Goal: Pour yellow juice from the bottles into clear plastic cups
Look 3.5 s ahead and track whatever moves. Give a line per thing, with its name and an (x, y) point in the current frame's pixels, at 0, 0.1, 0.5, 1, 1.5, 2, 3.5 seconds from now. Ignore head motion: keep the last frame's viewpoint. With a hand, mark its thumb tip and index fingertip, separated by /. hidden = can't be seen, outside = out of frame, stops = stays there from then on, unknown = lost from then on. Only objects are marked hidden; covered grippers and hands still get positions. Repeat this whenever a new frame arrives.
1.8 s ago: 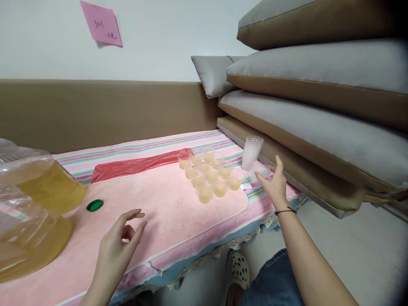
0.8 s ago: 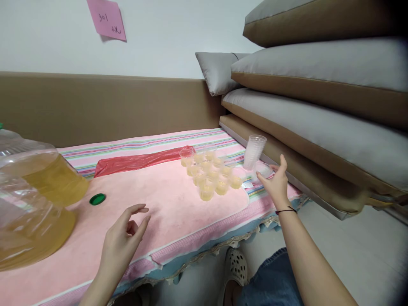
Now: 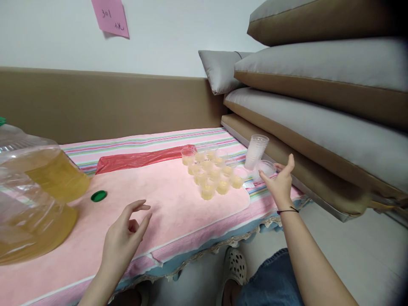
small clear plastic cup: (264, 170) (264, 170) (264, 170) (271, 155) (173, 201) (173, 212) (120, 238)
left hand: (151, 213)/(145, 203) (151, 213)/(145, 203) (150, 214)/(143, 202) (144, 214)/(140, 203) (128, 218)/(127, 209) (112, 223)/(113, 210) outside
right hand: (260, 172)/(290, 155) (260, 172)/(292, 155) (260, 171)/(291, 155) (265, 162)/(314, 143) (170, 210)/(186, 172) (169, 215)/(181, 179) outside/(41, 185)

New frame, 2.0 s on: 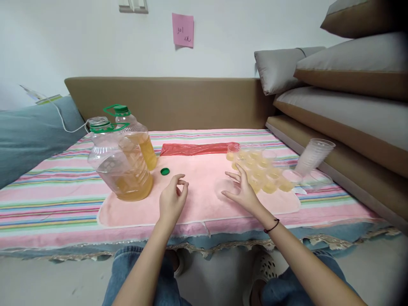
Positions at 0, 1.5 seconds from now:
uncapped large juice bottle with green handle: (121, 166) (129, 173)
small clear plastic cup: (224, 190) (199, 193)
left hand: (185, 185)/(185, 177) (87, 189)/(94, 187)
right hand: (223, 191)/(234, 164) (111, 184)/(145, 151)

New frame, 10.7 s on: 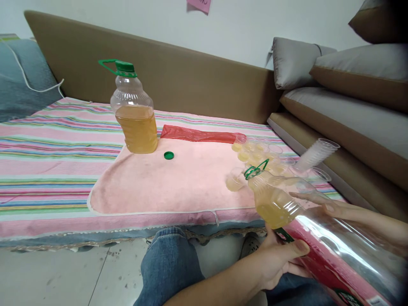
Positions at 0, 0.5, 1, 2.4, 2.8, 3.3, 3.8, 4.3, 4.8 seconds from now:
uncapped large juice bottle with green handle: (325, 238) (325, 237) (323, 236) (182, 153) (137, 145) (132, 148) (128, 143) stops
small clear plastic cup: (236, 180) (236, 180) (236, 180) (236, 180) (236, 180) (236, 180) (236, 180) (235, 180) (226, 151)
left hand: (310, 251)/(295, 223) (308, 250)/(294, 222) (308, 246)/(292, 221) (136, 173)/(133, 168) (167, 198)/(140, 174) (180, 200)/(161, 176) (202, 179)/(200, 167) (244, 186)/(231, 169) (236, 150)/(223, 141)

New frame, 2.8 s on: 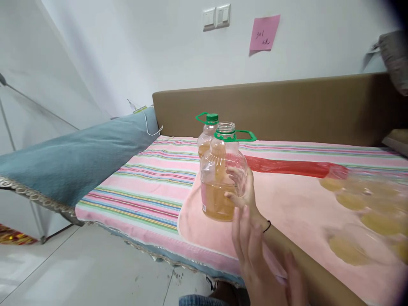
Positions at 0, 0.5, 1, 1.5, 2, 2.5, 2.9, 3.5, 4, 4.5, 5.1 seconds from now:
uncapped large juice bottle with green handle: (222, 176) (217, 177) (214, 173) stops
small clear plastic cup: (356, 246) (356, 246) (356, 246) (356, 237) (322, 186) (310, 169) (311, 169) (317, 167) (317, 172) stops
small clear plastic cup: hidden hidden hidden hidden hidden hidden hidden hidden outside outside (397, 249)
left hand: (274, 251)/(257, 222) (289, 258)/(277, 228) (305, 229)/(299, 210) (389, 258)/(346, 219) (346, 188)/(317, 172) (328, 170)/(309, 159) (331, 170)/(310, 159) (337, 171)/(312, 156) (373, 204)/(340, 209) (340, 213)/(315, 212) (292, 205)/(283, 205)
right hand: (225, 193)/(242, 161) (221, 195)/(239, 160) outside outside outside outside outside/(404, 257) outside outside unknown

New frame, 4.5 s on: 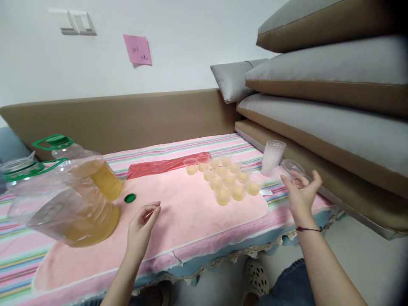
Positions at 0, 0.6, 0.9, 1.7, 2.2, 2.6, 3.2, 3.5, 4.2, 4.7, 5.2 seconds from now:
uncapped large juice bottle with green handle: (67, 208) (67, 208) (67, 208) (67, 208) (72, 216) (68, 219) (121, 240) (192, 278) (270, 303) (264, 296) (258, 289)
small clear plastic cup: (291, 173) (193, 215) (189, 218) (186, 220) stops
left hand: (160, 208)/(159, 210) (134, 215)/(138, 215) (129, 217)/(134, 216) (18, 255)/(14, 253) (13, 255)/(32, 242) (3, 259)/(29, 243) (51, 271)/(105, 216) outside/(172, 227) outside/(242, 258) outside/(243, 256) (220, 298)/(247, 260)
right hand: (279, 177)/(309, 170) (193, 219)/(205, 192) (188, 223)/(200, 197) (149, 236)/(147, 241) (67, 238)/(101, 186) (51, 243)/(98, 185) (103, 265)/(151, 185) (196, 280)/(212, 201) (273, 284)/(263, 221) (256, 280)/(248, 223) (248, 268)/(242, 218)

